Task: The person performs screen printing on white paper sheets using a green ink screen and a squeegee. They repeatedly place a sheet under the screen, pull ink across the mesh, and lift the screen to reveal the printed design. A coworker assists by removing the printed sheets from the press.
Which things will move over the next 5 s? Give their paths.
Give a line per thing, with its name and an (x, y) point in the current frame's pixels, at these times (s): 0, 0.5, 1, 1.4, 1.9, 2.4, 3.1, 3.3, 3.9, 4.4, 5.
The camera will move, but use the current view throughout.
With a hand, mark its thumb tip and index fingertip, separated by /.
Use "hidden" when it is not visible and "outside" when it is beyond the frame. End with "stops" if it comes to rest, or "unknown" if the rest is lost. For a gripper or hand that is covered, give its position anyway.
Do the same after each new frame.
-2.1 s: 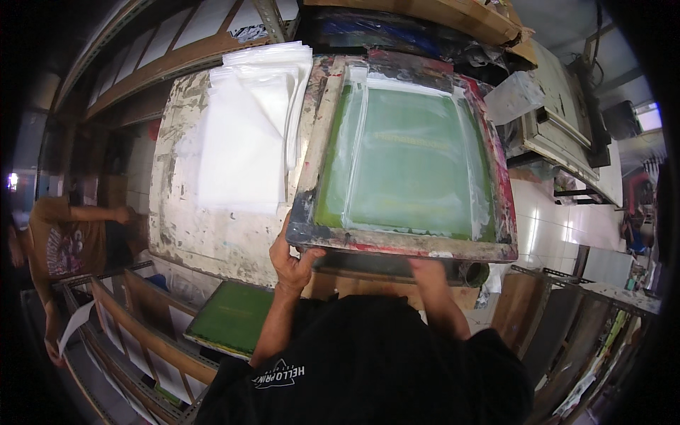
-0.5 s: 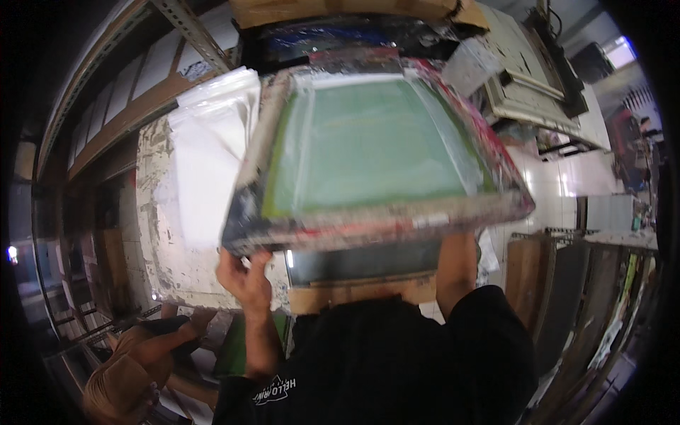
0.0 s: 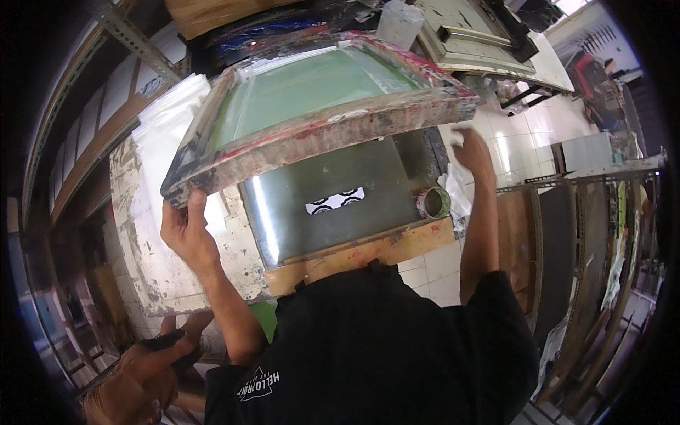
wooden printing screen with green mesh: (313, 101) (316, 105) (313, 120) (314, 124) (311, 124) (314, 127) (310, 124) (313, 125) (321, 123) (280, 100) (255, 65)
small white rag: (458, 202) (464, 172) (404, 191) hidden hidden hidden hidden hidden (471, 174) hidden hidden
left hand: (192, 185)/(190, 182) (213, 198)/(202, 184) (258, 227)/(235, 209) (263, 231)/(237, 211) (264, 239)/(235, 220) (269, 242)/(238, 224) (257, 241)/(237, 228) (263, 243)/(237, 226) (236, 229)/(221, 218) (224, 196)/(203, 178) (203, 181)/(197, 179)
right hand: (456, 145)/(454, 128) (466, 187)/(465, 174) (397, 173)/(398, 159) (355, 171)/(321, 165) (372, 163)/(342, 157) (385, 150)/(363, 146) (358, 157)/(342, 154) (358, 156)/(344, 154) (475, 178)/(480, 162) (426, 159)/(469, 94) (387, 36)/outside

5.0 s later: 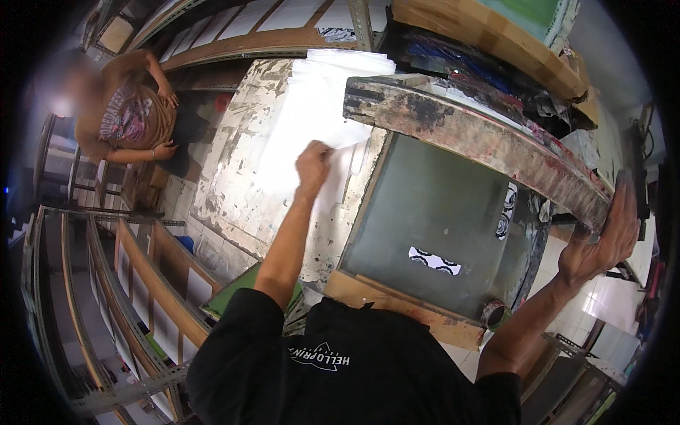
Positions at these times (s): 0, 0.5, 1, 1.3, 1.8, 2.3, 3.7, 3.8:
wooden printing screen with green mesh: (483, 130) (493, 129) (499, 135) (497, 137) (493, 135) (466, 188) (456, 191) (457, 192)
dark red squeegee: (487, 106) (487, 106) (487, 106) (487, 106) (487, 106) (487, 106) (444, 248) (444, 248)
translucent white sheet: (317, 143) (445, 194) (454, 207) (452, 209) (453, 207) hidden hidden hidden
left hand: (334, 154)/(330, 148) (455, 214)/(461, 172) (453, 235)/(474, 196) (451, 239)/(472, 200) (452, 242)/(474, 202) (374, 257)/(347, 212) (381, 263)/(364, 227) (381, 263)/(364, 227)
right hand: (588, 215)/(623, 173) (587, 210)/(623, 171) (587, 210)/(623, 170) (586, 211)/(622, 170) (587, 208)/(622, 170) (499, 297)/(529, 262) (448, 257)/(445, 225) (445, 257)/(441, 225)

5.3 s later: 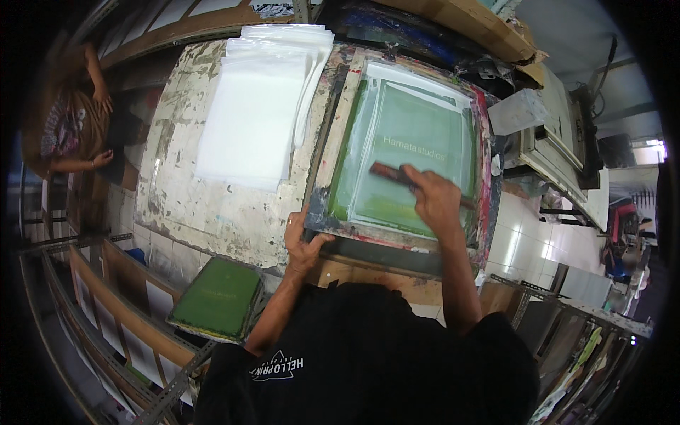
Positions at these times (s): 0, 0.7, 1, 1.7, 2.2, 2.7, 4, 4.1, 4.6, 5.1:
wooden printing screen with green mesh: (409, 152) (456, 55) (459, 50) (450, 45) (446, 50) (443, 39) (463, 52) (438, 78) (407, 151) (402, 155)
dark red squeegee: (421, 185) hidden hidden (497, 4) (508, 19) (504, 15) (482, 50) (480, 54) (406, 216) (422, 126)
translucent white sheet: hidden (426, 146) (423, 145) (310, 128) (176, 175) (91, 396) (91, 396) (91, 396) hidden hidden
translucent white sheet: hidden hidden hidden hidden (255, 126) (264, 120) (408, 155) (417, 155) stops
left hand: (334, 235)/(310, 203) (363, 84)/(351, 71) (374, 102)/(370, 96) (230, 119)/(230, 120) (212, 151)/(199, 147) (307, 155)/(304, 152) (423, 209)/(425, 168) (409, 197)/(383, 135) (335, 238)/(312, 202) (332, 242)/(312, 210)
right hand: (417, 189)/(406, 168) (482, 50)/(494, 20) (498, 36)/(509, 12) (520, 37)/(519, 8) (513, 37)/(519, 11) (510, 35)/(510, 9) (486, 53)/(497, 39) (494, 88)/(497, 58) (397, 225)/(391, 193) (415, 136)/(414, 106)

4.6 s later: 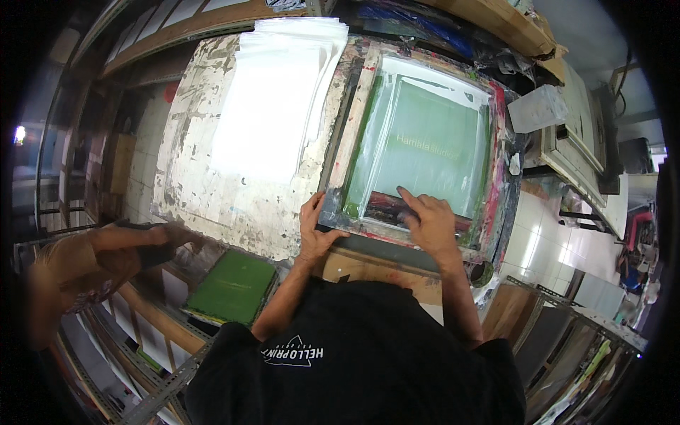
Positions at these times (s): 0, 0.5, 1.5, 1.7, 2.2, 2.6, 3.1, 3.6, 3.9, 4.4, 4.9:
wooden printing screen with green mesh: (423, 147) (418, 150) (423, 146) (431, 140) (467, 34) (471, 37) (437, 29) (461, 37) (448, 25) (478, 30) (490, 40)
dark red squeegee: (419, 215) (440, 122) (429, 217) (441, 224) (469, 163) (494, 90) outside (528, 4) outside (518, 17) (512, 40)
translucent white sheet: (431, 152) (431, 152) (431, 152) (431, 152) (431, 152) (425, 147) (286, 138) (196, 151) stops
translucent white sheet: hidden hidden hidden hidden hidden hidden hidden (270, 112) (267, 112) (397, 139) (420, 152)
left hand: (348, 233)/(326, 196) (345, 237)/(326, 204) (348, 234)/(321, 200) (346, 220)/(306, 186) (387, 93)/(381, 81) (385, 89)/(379, 88) (220, 136)/(221, 137) (285, 153)/(277, 144) (291, 145)/(288, 142) (414, 196)/(424, 169) (429, 215)/(443, 190)
right hand: (410, 222)/(405, 190) (432, 131)/(430, 100) (425, 218)/(415, 195) (422, 238)/(430, 200) (498, 44)/outside (512, 32)/outside (523, 20)/outside (532, 36)/outside (524, 27)/outside (501, 28)/outside (500, 37)/outside

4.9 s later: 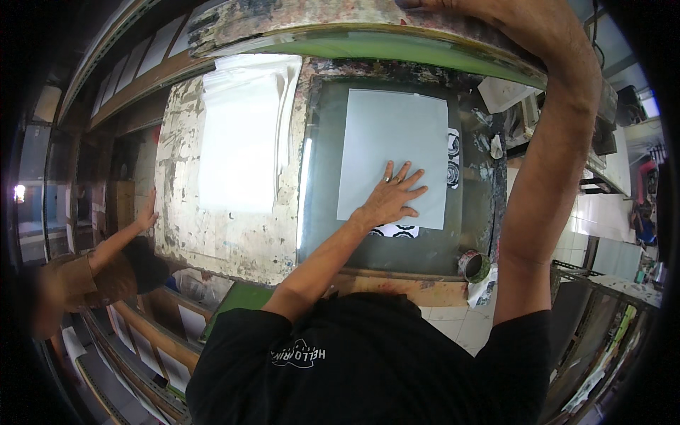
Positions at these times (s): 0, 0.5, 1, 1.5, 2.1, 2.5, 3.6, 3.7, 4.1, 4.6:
wooden printing screen with green mesh: (388, 30) (359, 95) (395, 152) (391, 156) (392, 157) (392, 154) (365, 31) (356, 29) (361, 23) (381, 29)
dark red squeegee: (422, 18) (417, 53) (398, 221) (409, 115) (403, 81) (407, 215) hidden hidden outside outside
translucent white sheet: (394, 156) (390, 175) hidden hidden hidden hidden (396, 157) (389, 153) (289, 159) (189, 198)
left hand: (416, 217)/(426, 189) (349, 193)/(298, 137) (333, 248)/(307, 218) (334, 253)/(310, 225) (333, 253)/(309, 225) (332, 250)/(305, 225) (356, 103)/(352, 101) (340, 101)/(337, 100) (224, 153)/(224, 154) (246, 174)/(236, 169)
right hand: (389, 24)/outside (432, 95)/(425, 30) (393, 229)/(381, 198) (403, 128)/(394, 97) (405, 88)/(390, 71) (402, 216)/(387, 198) (398, 23)/outside (402, 19)/outside (456, 8)/outside (458, 10)/outside

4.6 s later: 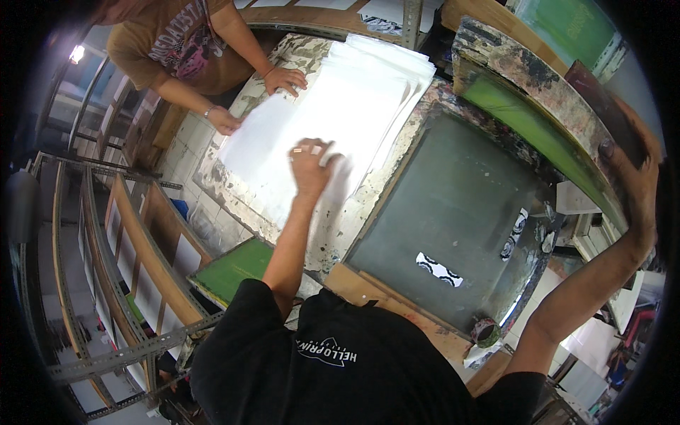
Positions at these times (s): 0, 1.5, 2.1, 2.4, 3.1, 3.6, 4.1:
wooden printing screen with green mesh: (542, 117) (563, 131) (558, 138) (500, 206) (465, 203) (467, 210) (470, 209)
dark red squeegee: (606, 109) hidden hidden (500, 252) (479, 207) (511, 143) (483, 221)
translucent white sheet: (345, 125) (468, 208) (480, 213) hidden hidden hidden hidden
left hand: (334, 155)/(328, 145) (464, 275)/(483, 259) (469, 241)/(476, 202) (403, 247)/(375, 183) (373, 263)/(369, 231) (373, 268)/(368, 234) (378, 266)/(369, 231)
right hand: (601, 146)/(613, 101) (583, 133)/(599, 105) (581, 155)/(594, 119) (500, 262)/(511, 231) (473, 215)/(479, 186) (505, 148)/(506, 124) (482, 221)/(475, 201)

